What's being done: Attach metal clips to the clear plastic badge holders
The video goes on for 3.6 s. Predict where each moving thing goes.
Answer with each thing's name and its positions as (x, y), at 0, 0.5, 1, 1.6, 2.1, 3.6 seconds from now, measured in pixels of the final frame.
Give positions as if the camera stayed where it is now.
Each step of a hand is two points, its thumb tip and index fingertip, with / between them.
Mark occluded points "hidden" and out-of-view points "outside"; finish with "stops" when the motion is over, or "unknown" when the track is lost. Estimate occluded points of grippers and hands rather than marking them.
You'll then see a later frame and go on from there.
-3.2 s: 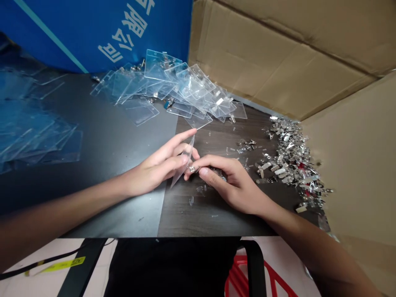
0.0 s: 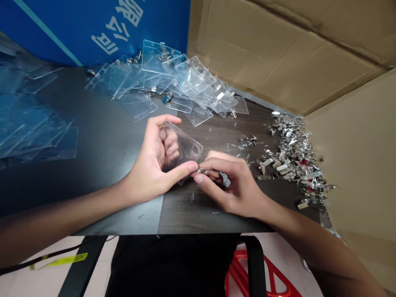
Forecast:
clear plastic badge holder: (183, 152) (184, 153) (177, 125) (147, 83) hidden hidden
metal clip with snap strap: (215, 176) (217, 172) (204, 131) hidden hidden hidden
left hand: (204, 167)/(182, 125) (196, 164)/(185, 128) (169, 110)/(164, 114) (137, 57)/(131, 57) unknown
right hand: (192, 181)/(197, 187) (200, 172)/(200, 184) (206, 145)/(203, 129) (203, 149)/(196, 136) (203, 152)/(196, 143) (200, 158)/(192, 159)

